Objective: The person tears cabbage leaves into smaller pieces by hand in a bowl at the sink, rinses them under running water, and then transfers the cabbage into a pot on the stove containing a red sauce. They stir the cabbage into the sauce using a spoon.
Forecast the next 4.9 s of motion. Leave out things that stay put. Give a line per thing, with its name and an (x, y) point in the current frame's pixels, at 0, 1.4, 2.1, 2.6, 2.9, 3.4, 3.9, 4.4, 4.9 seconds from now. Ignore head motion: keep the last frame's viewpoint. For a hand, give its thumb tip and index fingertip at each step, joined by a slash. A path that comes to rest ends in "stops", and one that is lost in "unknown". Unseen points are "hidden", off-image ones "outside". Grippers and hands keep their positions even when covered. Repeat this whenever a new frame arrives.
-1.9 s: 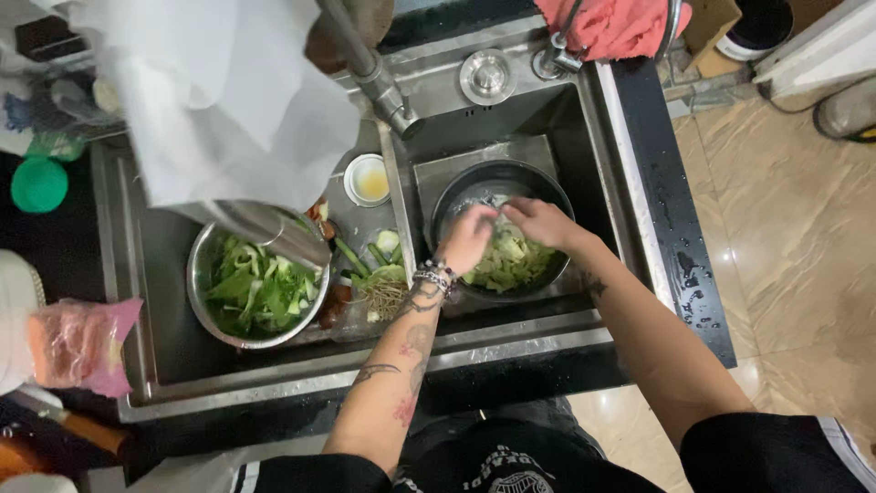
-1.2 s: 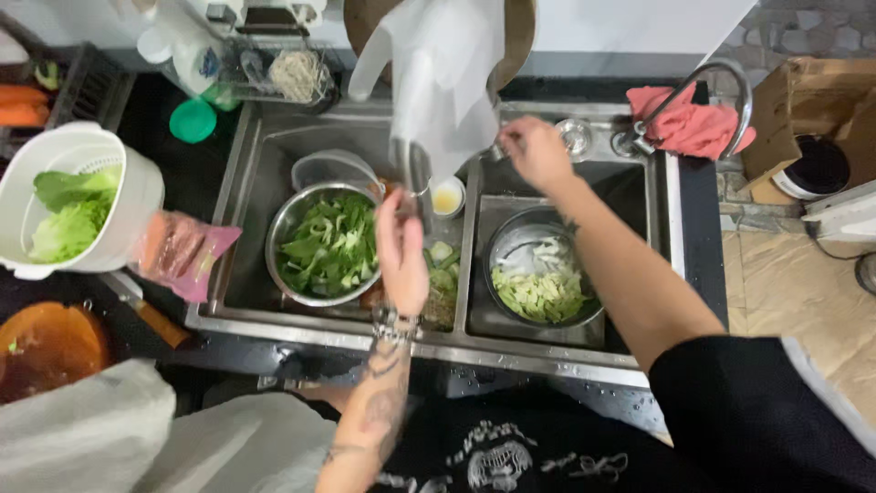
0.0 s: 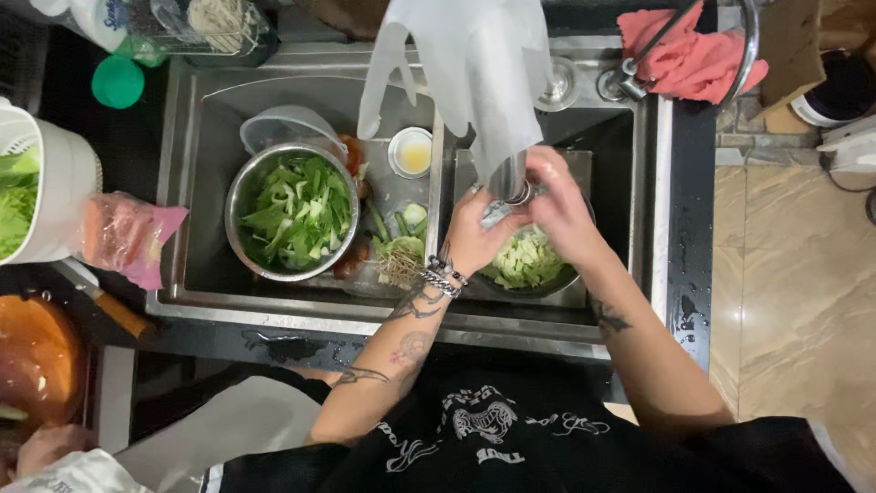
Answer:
torn cabbage leaves: (524, 260) (542, 235) (540, 228) (535, 234) (540, 229) (536, 244) (547, 238) (549, 239) (535, 253)
steel faucet spout: (508, 171) (559, 158) (566, 173) (561, 175) (552, 183) (550, 186) (565, 184) stops
left hand: (524, 222)/(513, 199) (543, 211)/(512, 188) (544, 219)/(535, 209) (549, 228)/(517, 193) (515, 211)/(498, 198) (544, 238)/(534, 211) (554, 251)/(537, 199) (546, 246)/(530, 222) (549, 200)/(558, 194)
right hand: (523, 206)/(517, 170) (532, 195)/(528, 173) (533, 217)/(535, 200) (532, 221)/(534, 206) (522, 242)/(536, 227) (520, 229)/(512, 203) (528, 221)/(519, 190) (556, 215)/(549, 183) (566, 228)/(567, 215)

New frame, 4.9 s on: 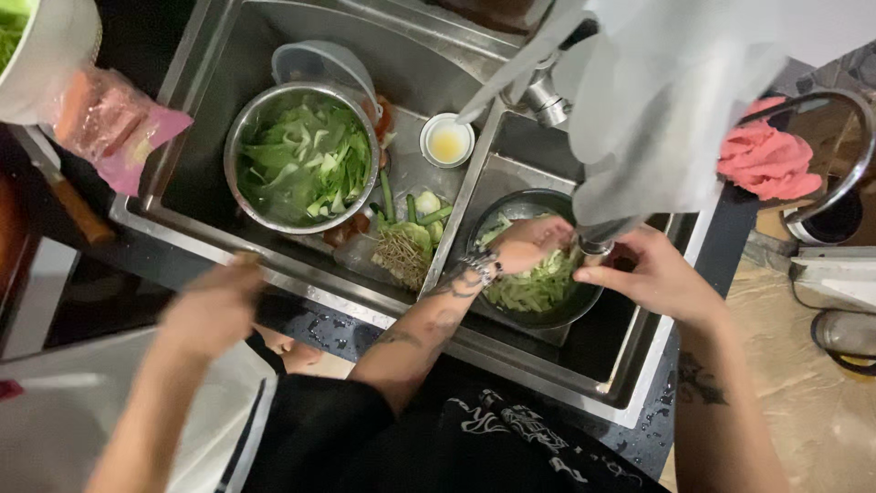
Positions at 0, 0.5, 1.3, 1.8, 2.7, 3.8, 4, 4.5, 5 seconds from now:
torn cabbage leaves: (531, 282) (521, 289) (513, 293) (531, 277) (534, 274) (524, 291) (519, 297) (514, 297) (507, 304)
steel faucet spout: (602, 233) (594, 228) (626, 240) (623, 234) (560, 219) (538, 227) stops
left hand: (564, 237)/(573, 234) (546, 252)/(564, 221) (556, 254)/(566, 242) (550, 245)/(565, 231) (492, 249)/(490, 254) (525, 253)/(516, 239) (519, 258)/(508, 250) (291, 312)/(276, 297) (385, 306)/(384, 279)
right hand: (582, 275)/(586, 262) (524, 248)/(536, 235) (496, 247)/(504, 229) (480, 276)/(488, 263) (470, 273)/(473, 256) (515, 260)/(531, 224) (503, 279)/(507, 250) (493, 319)/(509, 284) (494, 308)/(498, 295)

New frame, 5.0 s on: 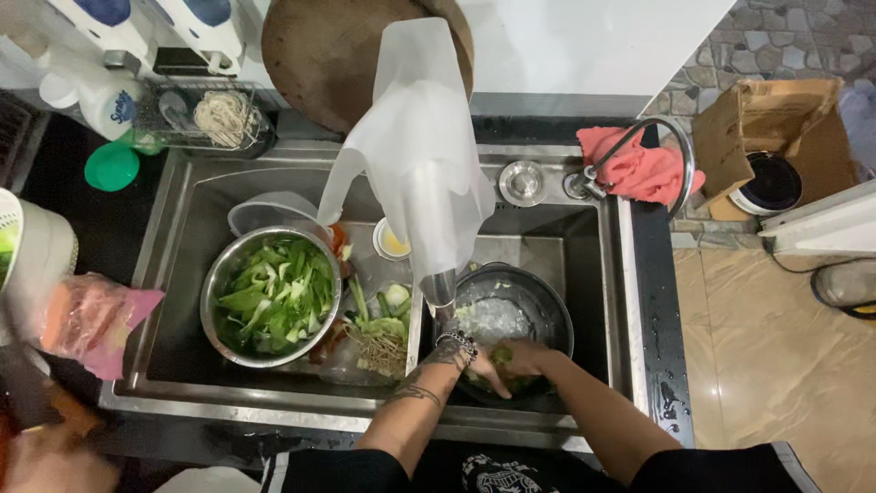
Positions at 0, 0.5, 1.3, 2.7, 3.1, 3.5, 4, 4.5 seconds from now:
black inner cooking pot: (504, 329) (504, 329) (504, 329) (504, 329) (502, 341) (506, 331) (507, 350) (502, 352)
torn cabbage leaves: (502, 363) (511, 374) (509, 378) (508, 386) (499, 393) (515, 379) hidden hidden
left hand: (384, 404)/(377, 377) (489, 395)/(480, 361) (492, 354)/(495, 324) (489, 404)/(498, 388) (467, 412)/(472, 398) (474, 398)/(475, 389) (487, 350)/(482, 352) (485, 315)/(480, 336)
right hand: (492, 371)/(494, 356) (493, 368)/(497, 353) (491, 377)/(490, 310) (488, 380)/(491, 367) (481, 384)/(478, 372) (494, 376)/(508, 365) (503, 352)/(513, 372) (508, 346)/(516, 366)

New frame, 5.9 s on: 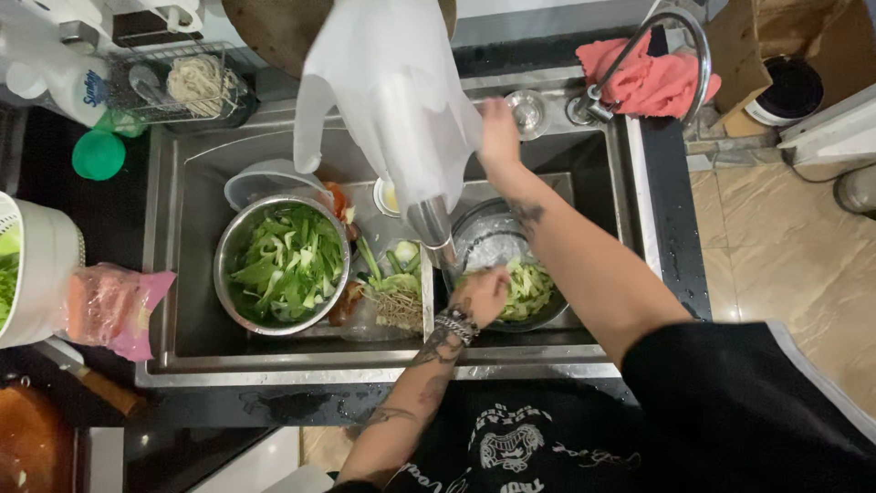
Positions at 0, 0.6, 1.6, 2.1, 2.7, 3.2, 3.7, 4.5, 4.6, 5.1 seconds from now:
black inner cooking pot: (506, 264) (507, 261) (556, 245) (533, 307) (470, 322) (505, 279) (491, 251) (462, 222) stops
torn cabbage leaves: (521, 290) (506, 288) (543, 290) (521, 346) (461, 349) hidden hidden hidden hidden hidden
steel faucet lever: (479, 130) (445, 141) stops
left hand: (499, 286)/(502, 280) (471, 294)/(437, 282) (475, 281)/(467, 281) (441, 324)/(431, 337) (387, 326)/(381, 350) (469, 251)/(462, 219) (474, 235)/(489, 192) (492, 207)/(524, 161) (497, 204)/(528, 159) (495, 190)/(528, 140)
right hand: (486, 101)/(486, 100) (553, 262)/(583, 237) (640, 243)/(645, 228) (612, 295)/(628, 286) (537, 291)/(562, 248) (446, 280)/(448, 218) (418, 250)/(401, 225) (411, 233)/(390, 231) (413, 234)/(394, 229) (418, 243)/(403, 213)

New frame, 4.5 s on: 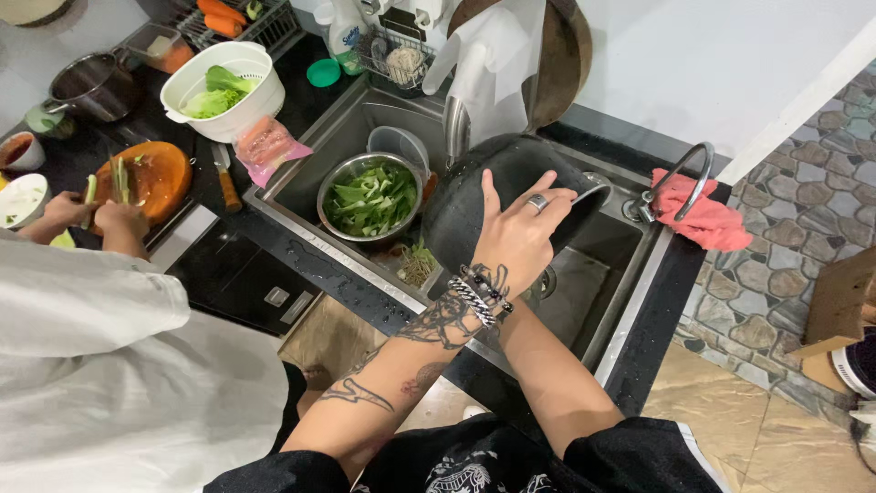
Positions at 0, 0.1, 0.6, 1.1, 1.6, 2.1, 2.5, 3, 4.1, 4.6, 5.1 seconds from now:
black inner cooking pot: (506, 212) (509, 212) (508, 208) (522, 238) (545, 233) (551, 248) (527, 272) (354, 366) outside outside outside
torn cabbage leaves: hidden hidden hidden hidden (531, 275) (543, 286) (529, 315) (375, 398) outside outside outside
left hand: (532, 225)/(568, 205) (536, 224)/(571, 205) (540, 216)/(578, 194) (521, 213)/(548, 184) (477, 218)/(459, 223) (489, 228)/(472, 234) (442, 262)/(421, 271) (281, 400)/(259, 423) outside outside outside
right hand: (470, 244)/(457, 237) (471, 246)/(461, 237) (470, 253)/(474, 232) (460, 245)/(485, 208) (521, 273)/(554, 237) (613, 262)/(649, 242) (602, 288)/(616, 281) (422, 341)/(431, 330) outside outside outside

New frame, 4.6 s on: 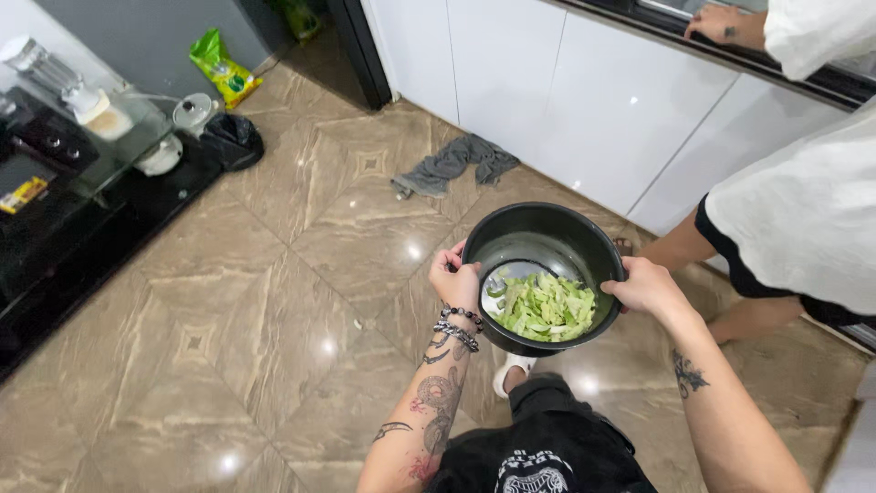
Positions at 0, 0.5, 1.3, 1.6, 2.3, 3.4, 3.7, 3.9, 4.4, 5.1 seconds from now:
black inner cooking pot: (542, 278) (520, 152) (484, 76) (487, 80) (508, 53) outside outside stops
torn cabbage leaves: (545, 305) (521, 179) (475, 102) (480, 106) (498, 82) outside outside stops
left hand: (477, 265)/(460, 265) (467, 162)/(452, 160) (446, 71)/(433, 63) (453, 75)/(439, 67) (475, 46)/(461, 36) outside outside outside (675, 79)/(694, 60) (685, 51)/(689, 43)
right hand: (605, 286)/(608, 278) (577, 170)/(584, 165) (531, 108)/(540, 113) (535, 110)/(544, 117) (553, 88)/(559, 88) (650, 8)/(644, 20) outside outside outside outside

